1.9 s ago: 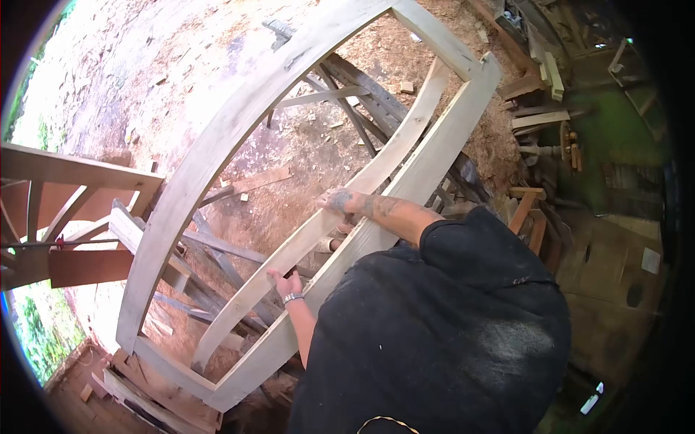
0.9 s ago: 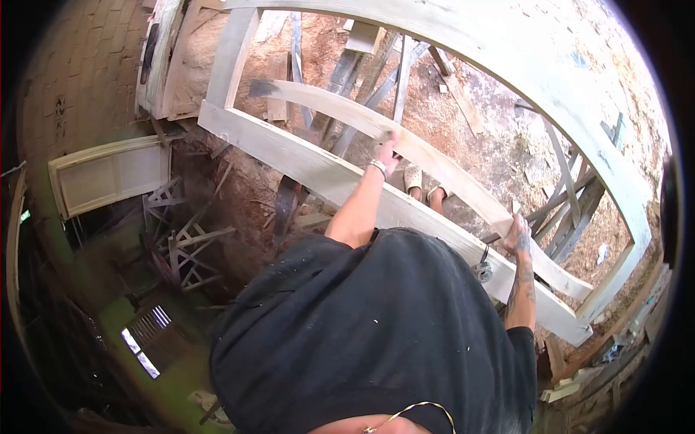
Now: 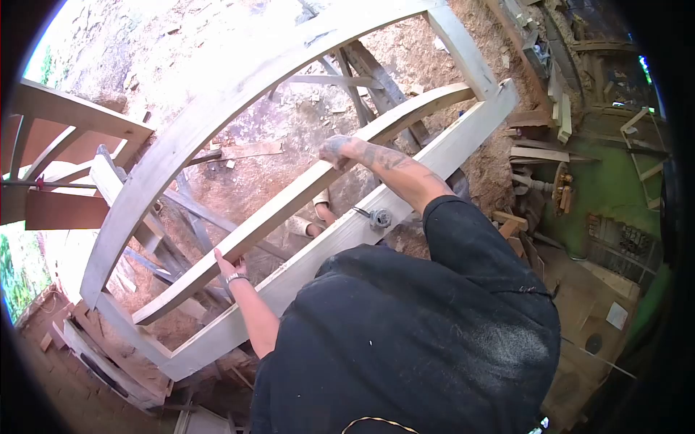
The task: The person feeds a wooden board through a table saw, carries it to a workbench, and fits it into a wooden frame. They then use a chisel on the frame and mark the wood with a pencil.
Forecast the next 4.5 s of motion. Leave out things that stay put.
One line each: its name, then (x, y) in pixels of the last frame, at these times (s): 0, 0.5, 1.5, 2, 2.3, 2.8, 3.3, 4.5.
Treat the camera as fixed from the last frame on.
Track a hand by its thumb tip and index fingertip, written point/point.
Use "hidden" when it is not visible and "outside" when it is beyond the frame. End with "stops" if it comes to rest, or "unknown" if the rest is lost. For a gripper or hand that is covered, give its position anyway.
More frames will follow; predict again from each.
curved wooden board: (293, 197) (273, 210) (267, 222) (261, 220) (254, 217) (254, 217) (254, 217) (301, 197)
reddish-brown wooden club mallet: (266, 354) (266, 354) (266, 354) (266, 354) (266, 354) (258, 349) (253, 344) hidden
left hand: (213, 249)/(224, 250) (211, 232)/(217, 249) (208, 272)/(221, 278) (222, 292)/(220, 292) (248, 347)/(237, 353) (268, 347)/(250, 360) (270, 342)/(251, 358) (201, 284)/(212, 283)
right hand: (342, 165)/(333, 161) (325, 178)/(300, 157) (304, 210)/(285, 203) (296, 219)/(279, 202) (303, 245)/(298, 233) (287, 270)/(299, 258) (291, 272)/(297, 259) (333, 160)/(333, 168)

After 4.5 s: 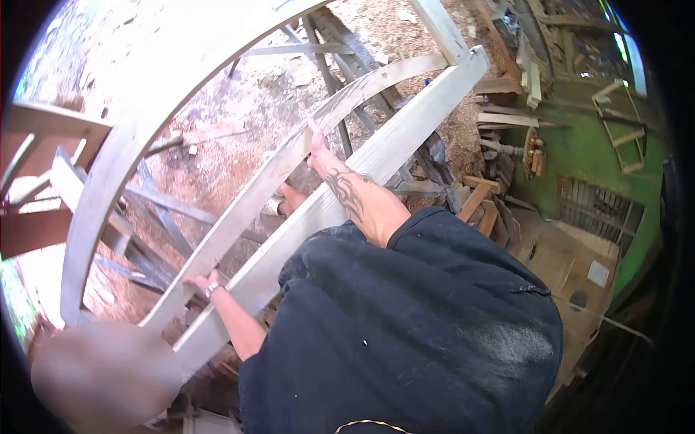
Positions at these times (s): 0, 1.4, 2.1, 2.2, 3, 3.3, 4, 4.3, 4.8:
curved wooden board: (271, 174) (254, 184) (233, 209) (234, 208) (259, 175) (259, 169) (257, 173) (257, 171) (251, 183)
left hand: (179, 282)/(189, 279) (178, 277)/(185, 265) (171, 280)/(186, 274) (171, 279)/(186, 273) (169, 278)/(179, 266) stops
right hand: (307, 128)/(306, 137) (303, 119)/(301, 127) (300, 110)/(292, 116) (301, 110)/(293, 115) (298, 102)/(294, 108) (298, 101)/(296, 108) stops

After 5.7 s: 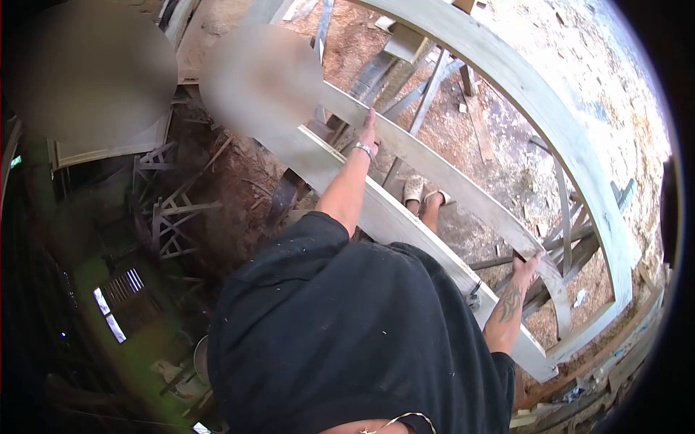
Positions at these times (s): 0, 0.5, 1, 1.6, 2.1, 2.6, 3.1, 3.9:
curved wooden board: (434, 169) (436, 170) (437, 168) (437, 168) (437, 168) (446, 175) (448, 179) (499, 217)
right hand: (544, 251)/(535, 239) (545, 251)/(534, 238) (547, 254)/(538, 242) (546, 252)/(536, 239) (544, 252)/(535, 240) (542, 250)/(531, 239) (508, 261)/(511, 262) (488, 319)/(498, 327)

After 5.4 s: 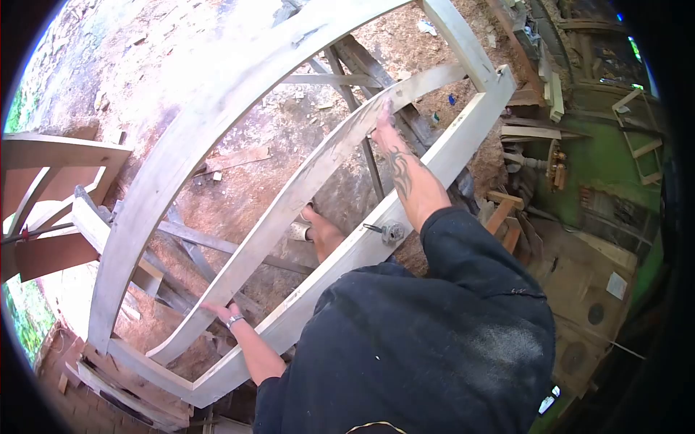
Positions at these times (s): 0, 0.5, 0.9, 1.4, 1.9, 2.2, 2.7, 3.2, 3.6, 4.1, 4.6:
curved wooden board: (295, 193) (297, 189) (273, 215) (234, 287) (234, 287) (257, 244) (281, 206) (233, 152) stops
left hand: (199, 307)/(206, 297) (197, 306)/(207, 293) (211, 300)/(218, 293) (244, 326)/(238, 326) (213, 316)/(219, 316) (206, 309)/(206, 301) (204, 306)/(208, 300) (218, 350)/(214, 345) (274, 374)/(262, 382) (284, 366)/(266, 377) (285, 366)/(266, 376)
right hand: (389, 101)/(378, 103) (385, 92)/(375, 100) (374, 137)/(382, 135) (397, 178)/(398, 174) (414, 179)/(416, 168) (424, 201)/(431, 186) (413, 204)/(430, 182) (416, 201)/(417, 191) (309, 292)/(310, 279) (309, 295)/(322, 275) (309, 293)/(323, 273)

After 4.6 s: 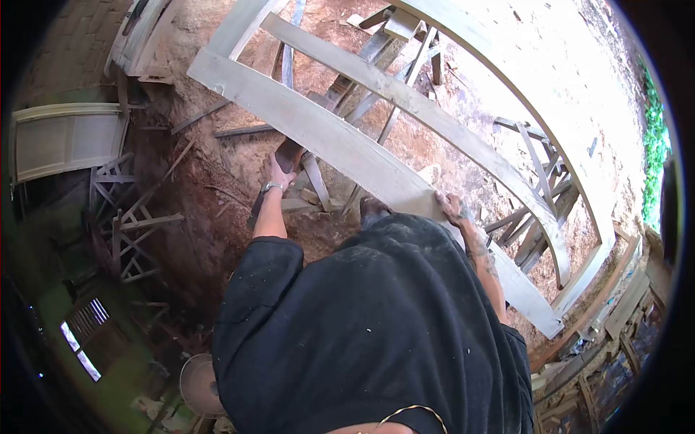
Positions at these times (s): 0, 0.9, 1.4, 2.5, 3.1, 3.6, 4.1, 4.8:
reddish-brown wooden club mallet: (283, 163) (264, 203) (266, 191) (341, 142) (365, 152) (360, 149) stops
dark grey wooden club mallet: (490, 314) (490, 314) (490, 314) (490, 314) (490, 314) (489, 310) (476, 326) (485, 349)
left hand: (293, 175)/(273, 152) (269, 238)/(246, 220) (284, 217)/(252, 209) (331, 179)/(326, 144) (389, 199)/(375, 177) (473, 237)/(461, 231) (478, 233)/(471, 229) (454, 231)/(463, 229)
right hand: (438, 193)/(445, 205) (438, 191)/(445, 202) (438, 193)/(446, 204) (501, 263)/(502, 261) (489, 323)/(496, 327) (478, 321)/(486, 325) (459, 350)/(467, 351) (461, 356)/(460, 357)

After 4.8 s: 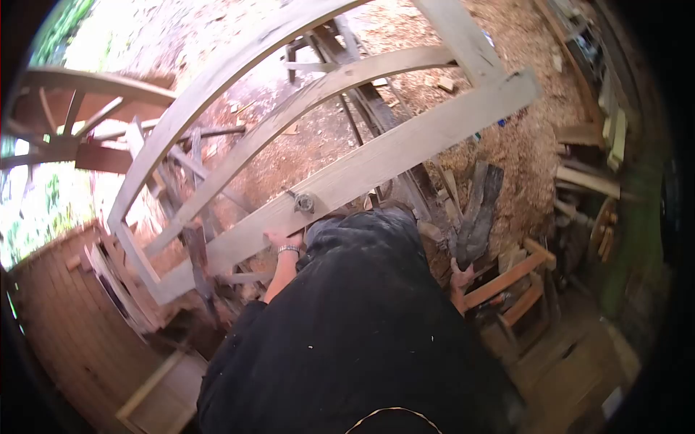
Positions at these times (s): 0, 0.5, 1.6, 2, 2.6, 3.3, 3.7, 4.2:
reddish-brown wooden club mallet: (200, 264) (200, 264) (197, 252) (165, 212) (151, 149) (115, 186) stops
dark grey wooden club mallet: (478, 217) (395, 135) (192, 95) (196, 85) stops
left hand: (264, 227)/(280, 209) (264, 246)/(277, 233) (204, 266)/(188, 262) (168, 226)/(156, 222) (138, 159)/(136, 149) (222, 210)/(214, 205) (266, 268)/(250, 264) (338, 320)/(342, 320)
right hand: (454, 259)/(464, 256) (405, 194)/(416, 184) (215, 85)/(218, 74) (219, 62)/(213, 54) (409, 174)/(412, 168) (387, 189)/(391, 185) (371, 211)/(374, 204) (325, 252)/(333, 251)

